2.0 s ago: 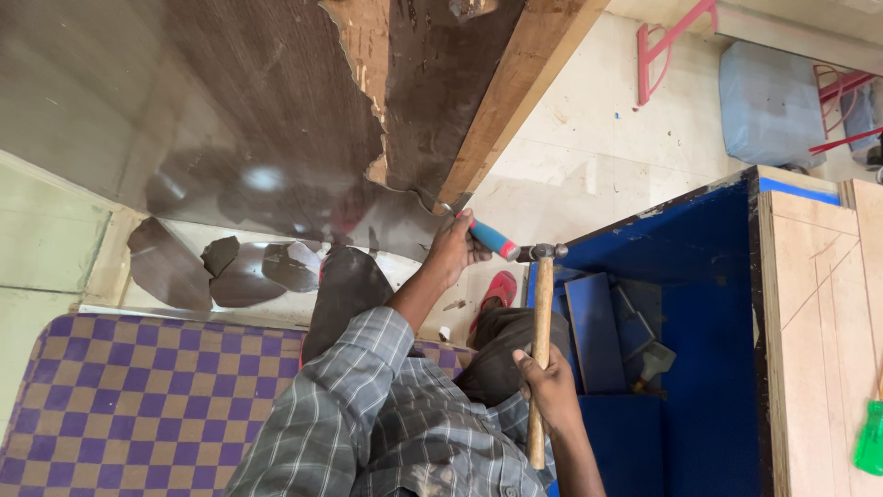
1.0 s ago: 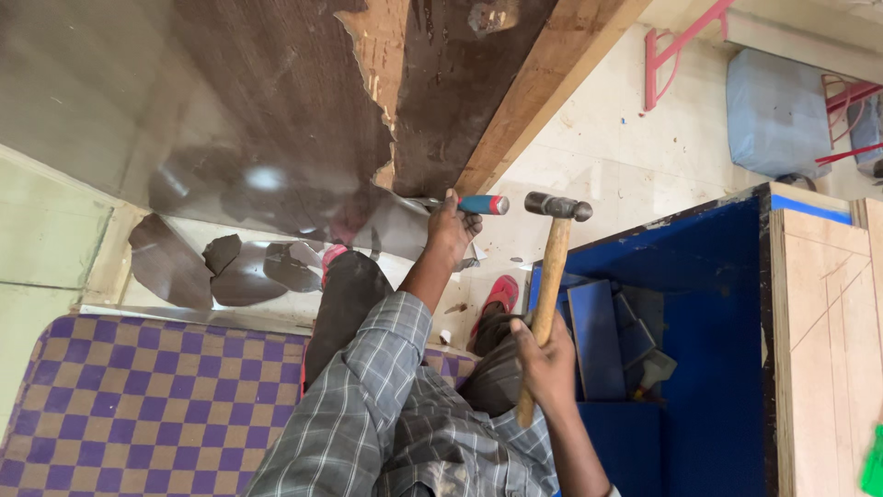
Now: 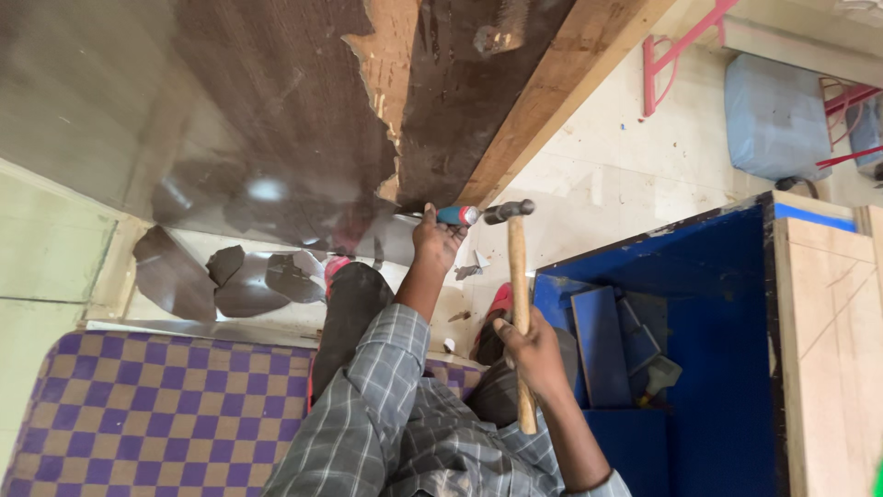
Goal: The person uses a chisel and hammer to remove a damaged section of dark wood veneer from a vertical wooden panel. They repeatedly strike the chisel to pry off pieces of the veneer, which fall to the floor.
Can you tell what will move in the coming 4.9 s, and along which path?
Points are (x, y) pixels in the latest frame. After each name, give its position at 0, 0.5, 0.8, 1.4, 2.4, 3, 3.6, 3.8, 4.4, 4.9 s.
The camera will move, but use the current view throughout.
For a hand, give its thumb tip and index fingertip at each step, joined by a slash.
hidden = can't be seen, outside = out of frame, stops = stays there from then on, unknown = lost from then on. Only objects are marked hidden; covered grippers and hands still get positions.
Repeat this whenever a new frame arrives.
chisel with blue and red handle: (446, 215) (424, 223) (414, 267) (413, 252) (396, 260) (406, 212) (409, 210) (402, 238) (400, 258) (396, 260)
ball-peen hammer with wooden handle: (520, 297) (490, 298) (500, 333) (512, 339) (496, 334) (494, 316) (491, 322) (479, 310) (432, 257) (469, 291)
broken piece of dark veneer: (399, 235) (399, 235) (399, 235) (399, 235) (399, 235) (454, 249) (447, 243) (441, 252) (398, 240) (398, 240)
left hand: (427, 200)/(445, 206) (409, 211)/(422, 215) (403, 247)/(414, 253) (410, 243)/(417, 248) (395, 253)/(404, 263) (421, 219)/(409, 214) (416, 208)/(394, 208) (408, 254)/(394, 246) (403, 281)/(395, 271) (387, 277)/(385, 268)
right hand: (496, 320)/(507, 321) (475, 330)/(485, 327) (480, 361)/(489, 361) (491, 364)/(497, 364) (476, 358)/(483, 355) (476, 342)/(487, 342) (473, 345)/(485, 346) (463, 334)/(476, 331) (442, 287)/(450, 285) (461, 304)/(476, 308)

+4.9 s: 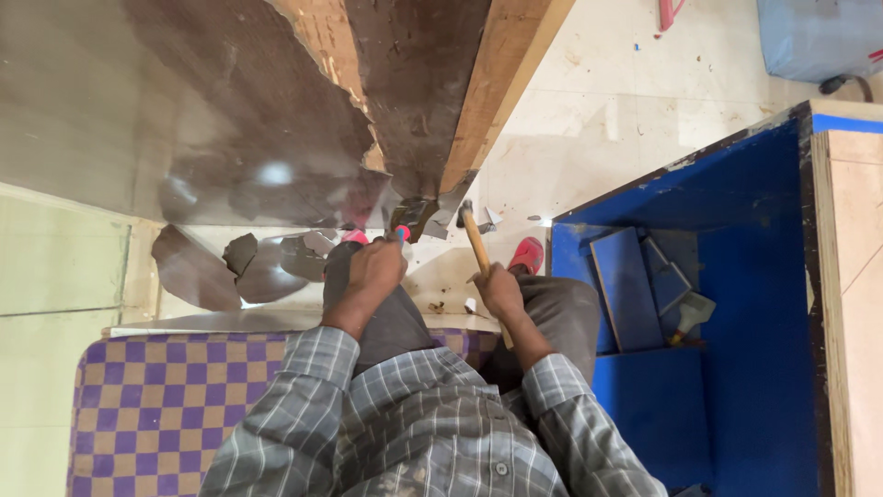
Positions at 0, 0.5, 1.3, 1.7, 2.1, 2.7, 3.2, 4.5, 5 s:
chisel with blue and red handle: (402, 236) (407, 229) (419, 211) (425, 176) (406, 191) (401, 186) (399, 183) (392, 181) (423, 187)
ball-peen hammer with wooden handle: (481, 260) (459, 270) (519, 293) (518, 291) (519, 293) (529, 306) (431, 275) (356, 265) (401, 242)
left hand: (395, 254)/(392, 246) (417, 297)/(418, 294) (418, 218)/(399, 203) (420, 181)/(399, 164) (400, 197)/(382, 184) (392, 189)/(375, 178) (380, 186)/(376, 173) (395, 187)/(388, 169) (430, 200)/(420, 185)
right hand: (475, 274)/(491, 276) (463, 290)/(478, 283) (510, 309)/(518, 312) (511, 312)/(521, 312) (513, 315)/(524, 316) (524, 331)/(532, 328) (442, 317)/(457, 286) (385, 299)/(336, 247) (419, 273)/(381, 223)

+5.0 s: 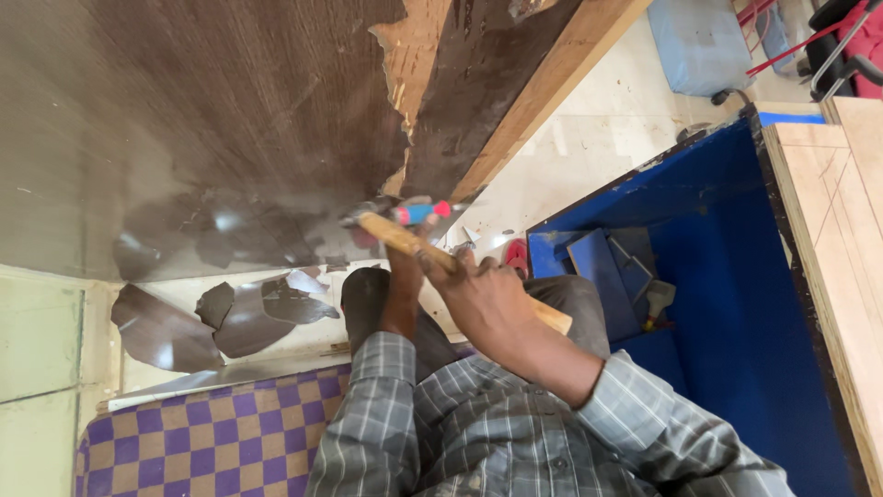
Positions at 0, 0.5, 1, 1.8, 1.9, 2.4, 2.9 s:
chisel with blue and red handle: (429, 211) (421, 226) (437, 217) (441, 209) (444, 210) (456, 222) (462, 219)
ball-peen hammer with wooden handle: (444, 262) (441, 301) (461, 290) (466, 322) (488, 304) (477, 310) (513, 312)
left hand: (437, 222)/(424, 209) (425, 233)/(412, 220) (448, 226)/(430, 207) (449, 214)/(437, 195) (454, 217)/(442, 198) (466, 228)/(457, 211) (476, 225)/(467, 202)
right hand: (465, 289)/(423, 247) (476, 331)/(432, 291) (493, 322)/(448, 273) (508, 354)/(451, 307) (514, 337)/(464, 287) (517, 344)/(462, 295) (528, 348)/(523, 288)

